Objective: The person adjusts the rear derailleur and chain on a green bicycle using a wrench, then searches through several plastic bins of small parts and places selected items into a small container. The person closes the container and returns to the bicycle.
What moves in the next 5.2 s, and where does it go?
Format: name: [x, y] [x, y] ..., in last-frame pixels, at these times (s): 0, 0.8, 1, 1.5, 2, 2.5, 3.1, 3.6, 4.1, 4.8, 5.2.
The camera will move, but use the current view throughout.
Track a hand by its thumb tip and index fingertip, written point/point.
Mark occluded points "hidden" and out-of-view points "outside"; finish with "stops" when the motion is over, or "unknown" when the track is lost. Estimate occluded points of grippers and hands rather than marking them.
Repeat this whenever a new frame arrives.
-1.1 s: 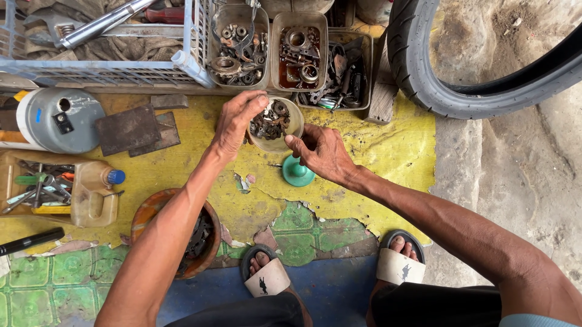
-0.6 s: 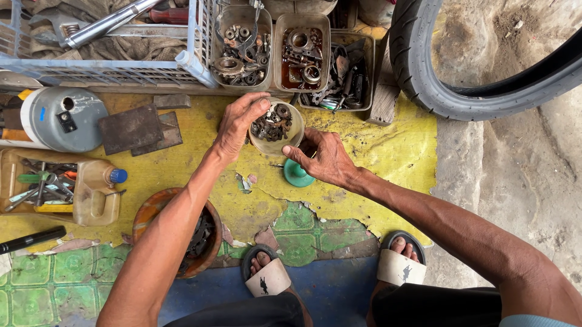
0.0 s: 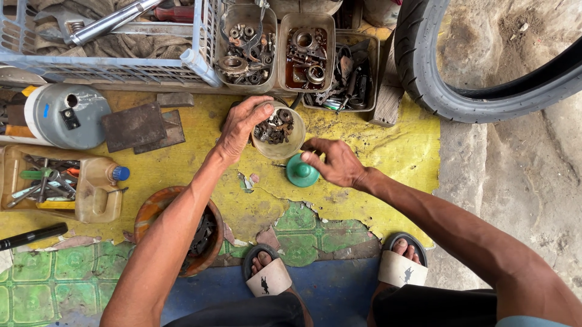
translucent plastic jar of small parts: [278, 131] [276, 137] [274, 137] [286, 145] [293, 154] [288, 155] [269, 148] [276, 141] [277, 125] [279, 124] [290, 126]
green lid with knob: [302, 170] [301, 174] [300, 159] [287, 140] [297, 148] [291, 149] [257, 139] [265, 129] [253, 123] [257, 124] [271, 118]
left hand: [268, 109]/[273, 100] [267, 116]/[271, 108] [266, 114]/[269, 109] [275, 120]/[287, 130] [298, 144]/[297, 138] [289, 141]/[294, 136] [243, 118]/[266, 124] [284, 135]/[270, 115] [265, 123]/[264, 103] [250, 101]/[264, 96] [282, 113]/[281, 105]
right hand: [301, 157]/[305, 149] [310, 192]/[300, 165] [300, 179]/[303, 143] [287, 166]/[295, 122] [292, 171]/[296, 129] [282, 173]/[290, 127] [268, 172]/[271, 118] [276, 161]/[280, 111] [293, 112]/[293, 96] [299, 104]/[294, 102] [312, 99]/[296, 104]

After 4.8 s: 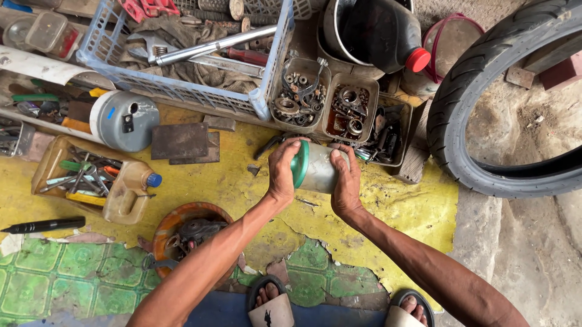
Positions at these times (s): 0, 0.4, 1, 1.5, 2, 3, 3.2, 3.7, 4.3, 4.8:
translucent plastic jar of small parts: [319, 168] [328, 172] [172, 137] [175, 140] [175, 140] [175, 140] [175, 140] [175, 140] [175, 140] hidden
green lid with knob: [299, 164] [312, 161] [185, 124] [169, 126] [169, 126] [169, 126] [169, 126] [169, 126] [169, 126] hidden
left hand: [296, 143]/[309, 141] [325, 159]/[323, 151] [208, 137]/[158, 105] [225, 128]/[182, 100] [145, 103]/[195, 82] unknown
right hand: [340, 154]/[332, 150] [350, 150]/[332, 151] [318, 156]/[307, 157] [292, 139]/[284, 147] [183, 141]/[132, 96] unknown

